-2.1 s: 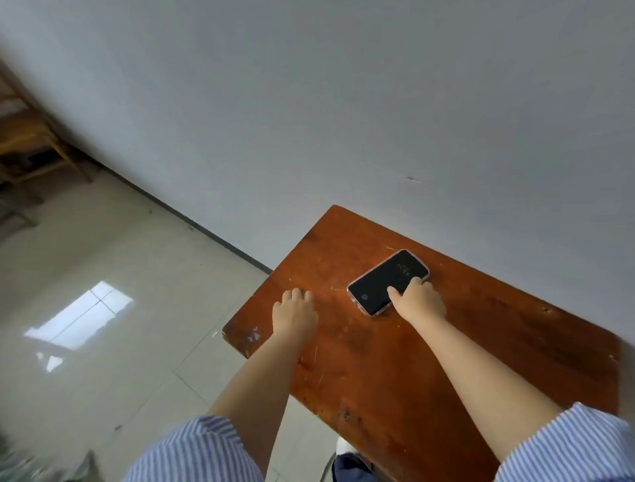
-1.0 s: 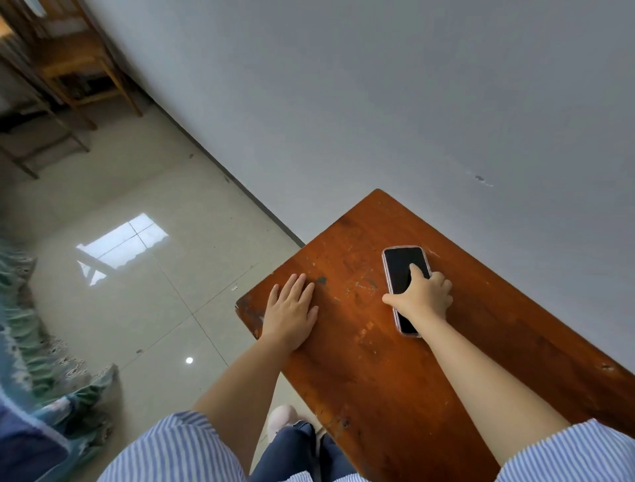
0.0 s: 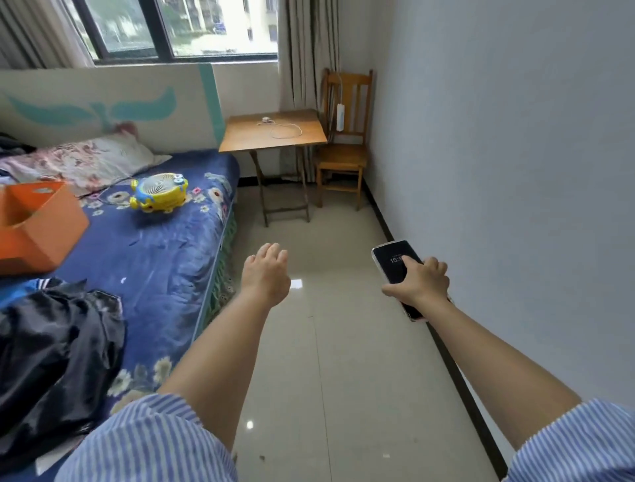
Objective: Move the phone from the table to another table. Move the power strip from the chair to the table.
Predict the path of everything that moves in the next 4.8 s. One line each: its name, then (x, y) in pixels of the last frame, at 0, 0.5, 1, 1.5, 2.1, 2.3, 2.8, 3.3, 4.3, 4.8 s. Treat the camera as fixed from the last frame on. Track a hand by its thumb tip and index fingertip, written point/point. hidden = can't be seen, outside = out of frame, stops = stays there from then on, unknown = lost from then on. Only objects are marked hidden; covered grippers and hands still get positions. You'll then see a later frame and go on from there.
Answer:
black smartphone in clear case: (403, 277) (338, 161) (294, 119) (277, 105) (256, 120) (251, 129) (246, 139) stops
left hand: (280, 270)/(281, 250) (259, 154)/(259, 148) (239, 112)/(238, 111) (238, 104)/(237, 103) (230, 122)/(229, 123) (225, 129)/(224, 132) (231, 145)/(225, 144) (233, 138)/(230, 137) (315, 79)/(315, 80) (331, 76)/(330, 76)
right hand: (388, 289)/(405, 270) (325, 162)/(337, 152) (284, 118)/(292, 110) (269, 103)/(275, 98) (249, 119)/(255, 117) (244, 127)/(250, 126) (240, 138)/(243, 133) (246, 130)/(248, 126) (338, 75)/(339, 74) (352, 66)/(352, 65)

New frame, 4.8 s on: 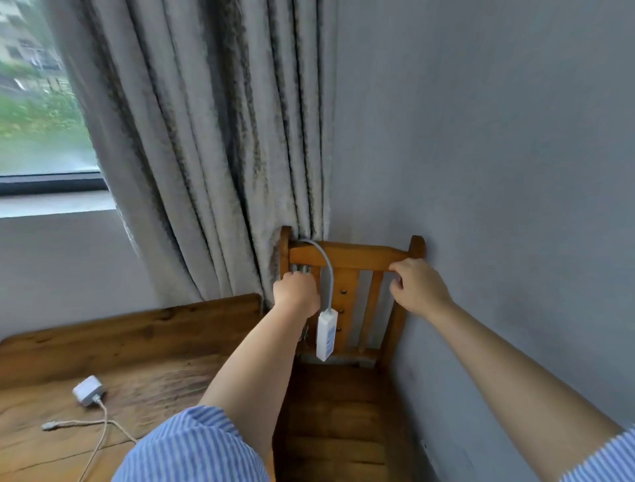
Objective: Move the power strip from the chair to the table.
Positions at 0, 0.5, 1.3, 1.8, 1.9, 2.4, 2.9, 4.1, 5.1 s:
white power strip: (326, 334) (326, 334) (312, 329) (285, 305) (285, 311) (231, 407) (127, 437) (176, 408) (138, 353)
left hand: (310, 291)/(304, 281) (325, 261)/(324, 274) (303, 235)/(308, 247) (277, 223)/(286, 233) (271, 227)/(279, 238) (219, 279)/(230, 288) (134, 325)/(136, 333) (186, 424)/(182, 396) (138, 370)/(145, 349)
right hand: (393, 277)/(389, 264) (358, 255)/(349, 237) (350, 254)/(334, 237) (345, 250)/(336, 237) (348, 251)/(337, 237) (254, 282)/(244, 267) (182, 310)/(182, 321) (262, 353)/(264, 358) (196, 370)/(201, 350)

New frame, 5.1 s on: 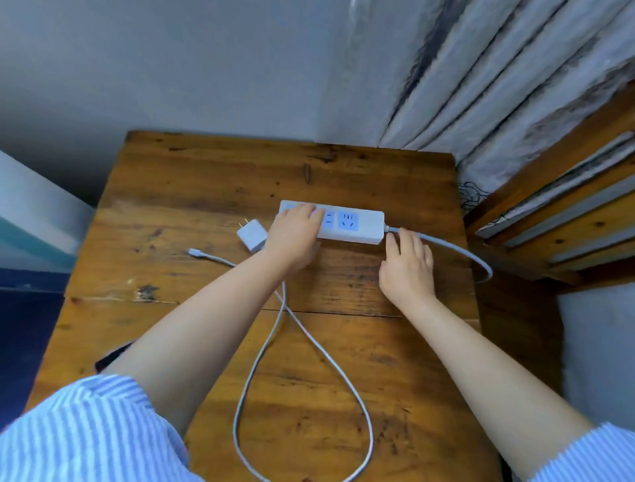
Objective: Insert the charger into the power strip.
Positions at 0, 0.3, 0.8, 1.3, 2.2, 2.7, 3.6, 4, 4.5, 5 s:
white power strip: (330, 223) (312, 222) stops
white charger adapter: (252, 235) (252, 235) (263, 212) (317, 239) (334, 211) (326, 211) (332, 211) (327, 209) stops
white charging cable: (298, 358) (298, 358) (298, 358) (313, 353) (314, 332) (310, 333) (310, 328) (304, 327) stops
left hand: (313, 237)/(317, 209) (211, 292)/(214, 269) (224, 293)/(203, 252) (233, 268)/(219, 254) (250, 270)/(220, 253) (250, 272)/(221, 255) (252, 270)/(227, 252) (249, 279)/(231, 258) (252, 280)/(233, 259) (214, 299)/(200, 274)
right hand: (389, 261)/(391, 233) (283, 265)/(285, 256) (253, 229)/(268, 204) (310, 254)/(322, 223) (329, 222)/(324, 205) (323, 222)/(317, 206) (326, 218)/(319, 206) (317, 216)/(310, 202) (317, 219)/(309, 208) (288, 235)/(288, 219)

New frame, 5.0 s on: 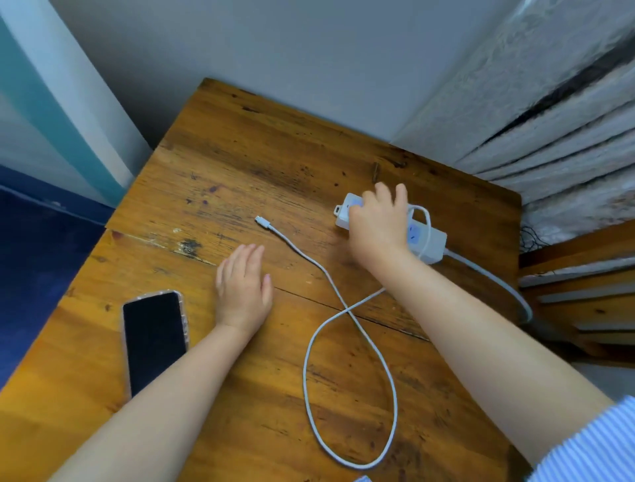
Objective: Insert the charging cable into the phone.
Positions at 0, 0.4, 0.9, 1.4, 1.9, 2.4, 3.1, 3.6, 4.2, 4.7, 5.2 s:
black smartphone in clear case: (156, 343) (157, 356) (155, 353) (197, 357) (221, 353) (188, 313) (209, 295) (230, 299) (239, 293) (241, 294) (229, 265)
white charging cable: (348, 323) (344, 315) (344, 331) (346, 354) (357, 365) (356, 360) (358, 360) (353, 363) (353, 362) (354, 361) (360, 338)
left hand: (264, 273)/(254, 244) (200, 316)/(155, 288) (178, 309)/(130, 288) (224, 348)/(213, 288) (224, 390)/(239, 336) (178, 279)/(157, 282) (193, 260)/(189, 276) (228, 262)/(198, 270) (223, 301)/(275, 261) (228, 309)/(274, 263) (221, 280)/(254, 230)
right hand: (357, 230)/(359, 214) (286, 242)/(283, 234) (278, 297)/(270, 284) (281, 295)/(275, 296) (275, 321)/(273, 322) (285, 325)/(280, 321) (270, 337)/(275, 341) (286, 330)/(284, 329) (287, 330)/(290, 319) (292, 342)/(294, 338) (312, 315)/(306, 291)

